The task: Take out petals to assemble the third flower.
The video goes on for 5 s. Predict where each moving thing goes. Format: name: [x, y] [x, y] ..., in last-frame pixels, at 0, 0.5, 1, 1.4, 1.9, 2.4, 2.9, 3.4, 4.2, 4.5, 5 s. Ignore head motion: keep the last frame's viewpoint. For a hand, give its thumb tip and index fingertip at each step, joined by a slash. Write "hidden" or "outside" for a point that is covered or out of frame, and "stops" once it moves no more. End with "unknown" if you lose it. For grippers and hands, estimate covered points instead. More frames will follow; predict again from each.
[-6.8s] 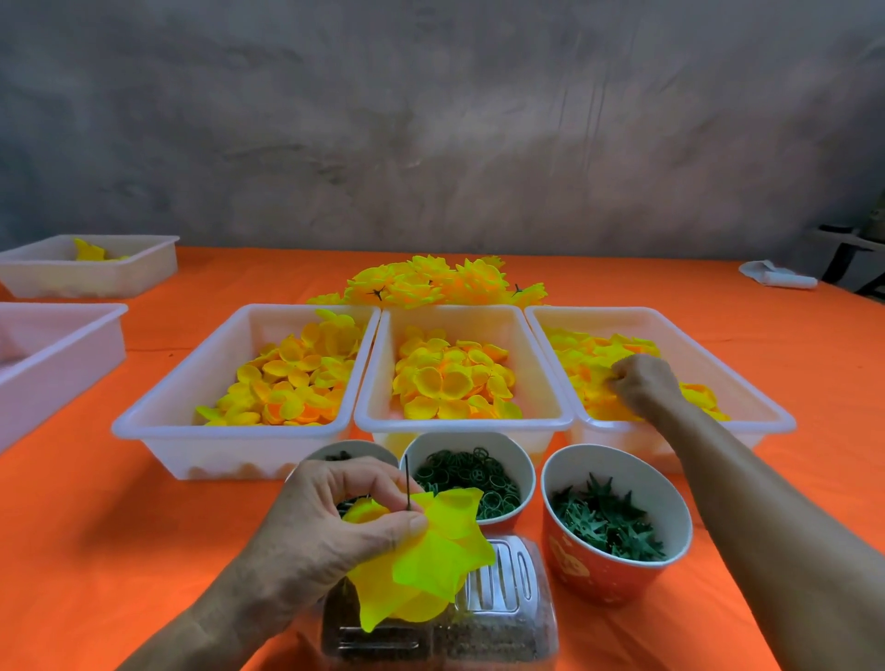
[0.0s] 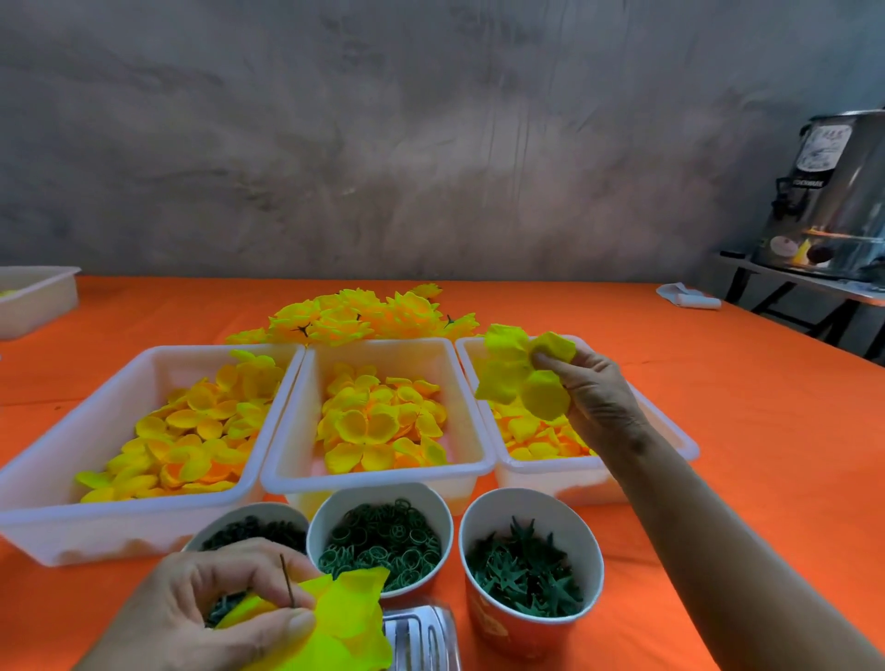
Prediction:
yellow-green four-lobed fabric petal: hidden [462, 368] [333, 434] [321, 449] [277, 457] [254, 475] [266, 451] [270, 469] [265, 521] [265, 519] [240, 529]

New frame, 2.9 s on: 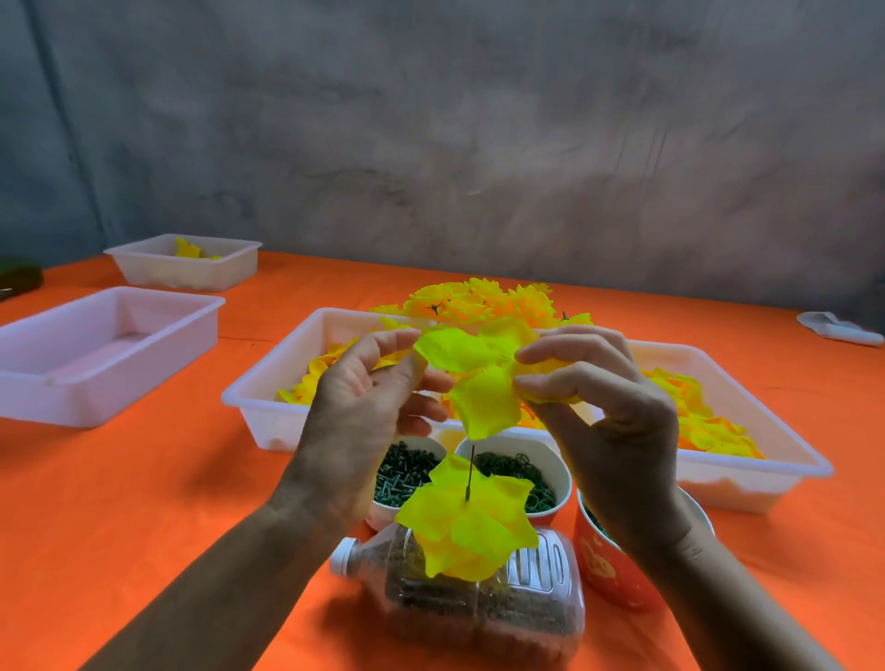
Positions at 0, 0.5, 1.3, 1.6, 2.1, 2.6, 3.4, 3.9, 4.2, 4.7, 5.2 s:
yellow-green four-lobed fabric petal: [481, 367] [477, 381] [479, 411] [476, 411] [460, 414] [458, 414] [564, 377] [599, 338] [578, 324] [591, 343] [591, 351]
yellow-green four-lobed fabric petal: hidden hidden hidden hidden hidden hidden hidden [630, 375] [646, 368] [669, 426] hidden
left hand: [422, 342]/[431, 338] [445, 379]/[440, 352] [468, 395]/[457, 391] [463, 403]/[452, 400] [443, 404]/[435, 403] [445, 405]/[439, 402] [581, 363]/[591, 337] [578, 330]/[573, 323] [559, 321]/[557, 319] [576, 339]/[569, 336] [577, 337]/[565, 340]
right hand: [518, 381]/[519, 394] [537, 398]/[533, 336] [489, 423]/[483, 376] [498, 407]/[488, 385] [510, 399]/[507, 411] [469, 415]/[506, 430] [585, 351]/[612, 369] [629, 364]/[635, 372] [663, 385]/[685, 389] [689, 409]/[698, 409] [608, 340]/[598, 348]

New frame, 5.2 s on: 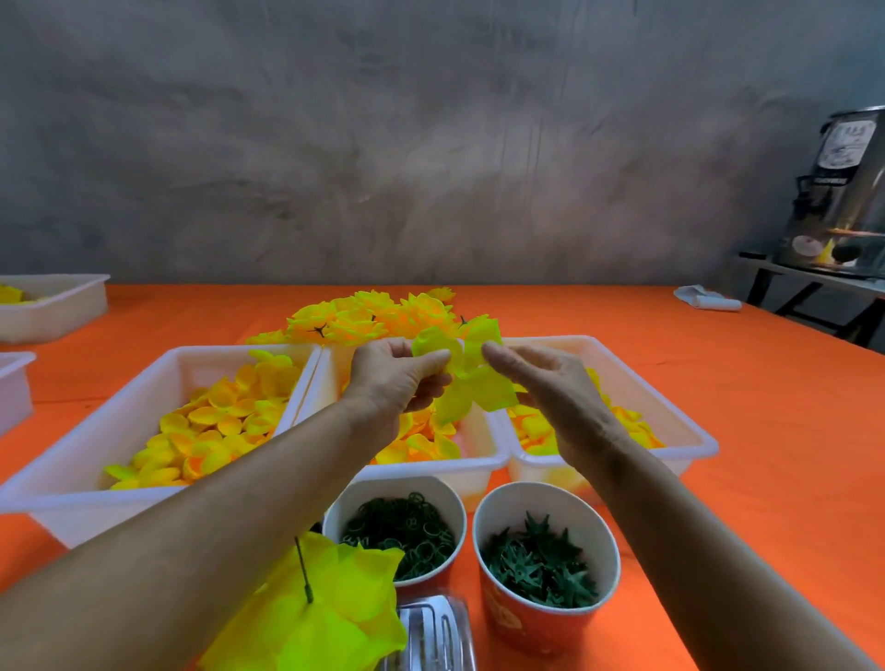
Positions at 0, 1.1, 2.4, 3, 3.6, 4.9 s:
yellow-green four-lobed fabric petal: [466, 365] [336, 390] [289, 514] [304, 525] [308, 535] [311, 546]
left hand: [452, 351]/[438, 356] [317, 379]/[340, 379] [275, 529]/[286, 531] [302, 519]/[294, 530] [297, 521]/[296, 529] [294, 560]/[291, 507]
right hand: [478, 352]/[473, 361] [352, 403]/[326, 395] [281, 522]/[288, 507] [294, 536]/[299, 527] [301, 551]/[300, 533] [306, 561]/[309, 532]

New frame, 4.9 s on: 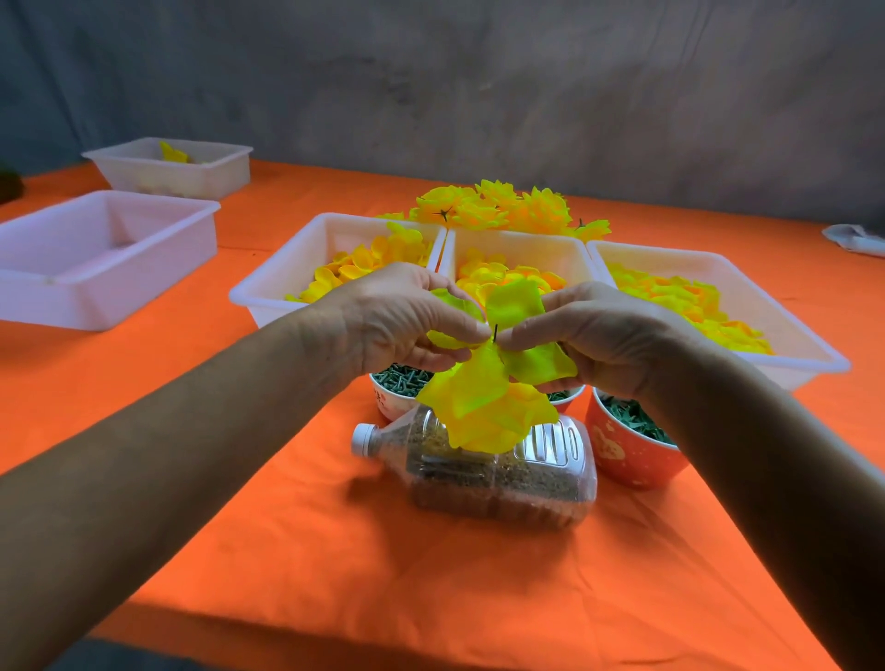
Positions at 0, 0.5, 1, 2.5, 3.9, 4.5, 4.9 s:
yellow-green four-lobed fabric petal: [495, 343] [491, 364] [488, 377] [483, 395] [490, 397] stops
left hand: [492, 343]/[483, 313] [485, 360]/[485, 326] [479, 378]/[483, 343] [483, 395]/[486, 351] [503, 391]/[503, 379] [509, 393]/[509, 382] [500, 389]/[506, 381]
right hand: [492, 351]/[494, 334] [490, 363]/[505, 357] [494, 385]/[500, 377] [487, 391]/[483, 390] [635, 415]/[646, 432] [673, 380]/[686, 375] [656, 397]/[659, 372]

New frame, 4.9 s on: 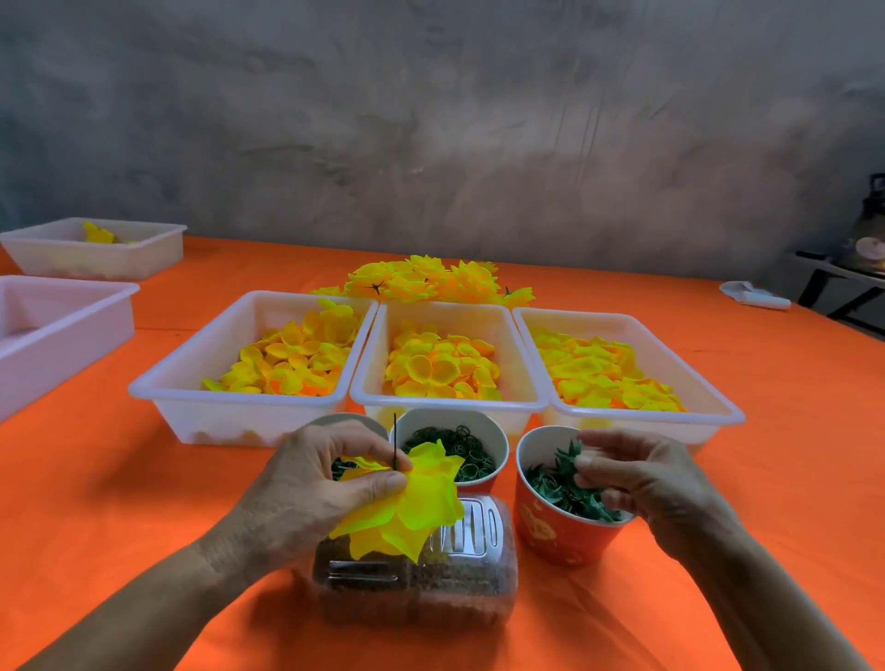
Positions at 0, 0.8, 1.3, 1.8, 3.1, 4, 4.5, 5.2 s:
green star-shaped plastic calyx: [571, 455] [576, 440] [422, 390] [389, 407] [394, 419] [405, 417] [395, 426] [395, 462]
left hand: [408, 479]/[413, 470] [409, 479]/[415, 469] [410, 474]/[413, 463] [406, 468]/[405, 446] [402, 402]/[400, 409] [394, 400]/[395, 411] [408, 410]/[402, 412] [395, 449]/[386, 465]
right hand: [572, 467]/[572, 441] [572, 449]/[581, 449] [447, 414]/[429, 381] [400, 419]/[390, 398] [397, 413]/[381, 401] [407, 409]/[392, 404] [396, 424]/[382, 415] [377, 459]/[387, 463]

